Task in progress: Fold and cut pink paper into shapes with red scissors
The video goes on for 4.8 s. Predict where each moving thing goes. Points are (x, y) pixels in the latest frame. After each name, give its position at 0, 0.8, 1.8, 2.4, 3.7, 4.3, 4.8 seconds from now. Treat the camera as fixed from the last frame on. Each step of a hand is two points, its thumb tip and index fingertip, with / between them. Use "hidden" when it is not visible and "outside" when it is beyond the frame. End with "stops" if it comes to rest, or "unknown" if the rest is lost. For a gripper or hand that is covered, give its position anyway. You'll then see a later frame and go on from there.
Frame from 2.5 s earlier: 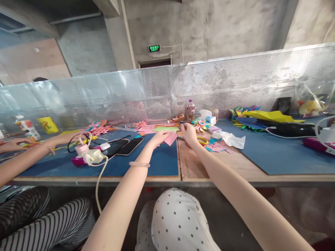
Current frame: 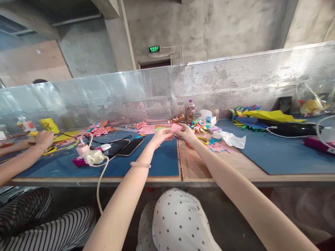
pink paper sheet: (176, 129) (176, 130) (174, 131) (173, 130) (173, 133) (175, 133) (169, 132)
right hand: (174, 131)/(177, 124) (173, 131)/(175, 132) (173, 132)/(172, 133) (172, 131)/(171, 132) (172, 133)/(172, 134) (181, 122)/(181, 122) (170, 134)/(170, 133)

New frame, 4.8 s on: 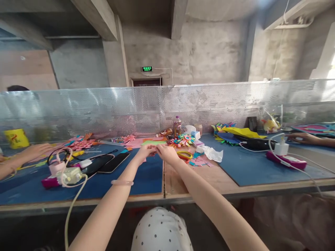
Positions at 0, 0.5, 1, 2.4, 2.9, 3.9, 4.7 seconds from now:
pink paper sheet: (156, 147) (161, 147) (161, 146) (160, 145) (162, 148) stops
right hand: (157, 149)/(157, 148) (160, 147)/(162, 150) (161, 145)/(164, 149) (160, 146)/(159, 147) (161, 146)/(161, 149) stops

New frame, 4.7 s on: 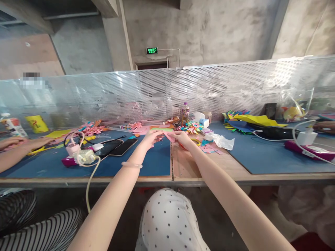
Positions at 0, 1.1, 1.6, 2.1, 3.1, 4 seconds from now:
pink paper sheet: (170, 136) (170, 135) (170, 135) (170, 134) (169, 134) (170, 129)

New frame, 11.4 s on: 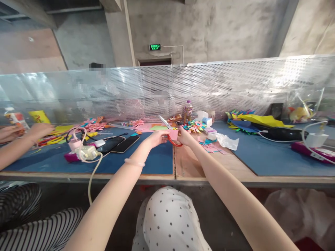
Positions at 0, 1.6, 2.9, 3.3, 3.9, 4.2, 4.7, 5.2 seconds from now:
pink paper sheet: (173, 135) (153, 121) (157, 122) stops
left hand: (170, 133)/(173, 132) (154, 124)/(152, 123) (158, 125)/(157, 124) stops
right hand: (175, 138)/(175, 134) (177, 138)/(179, 140) unknown

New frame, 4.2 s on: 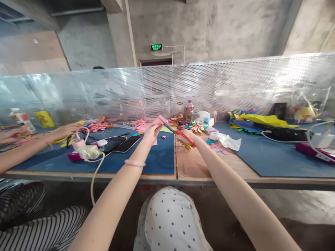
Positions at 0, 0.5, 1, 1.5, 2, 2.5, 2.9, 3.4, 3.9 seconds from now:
left hand: (159, 125)/(158, 124) (159, 125)/(159, 122) (161, 125)/(160, 124) (160, 126)/(159, 125) (163, 128)/(162, 128) (166, 128)/(167, 128) (161, 124)/(161, 125) stops

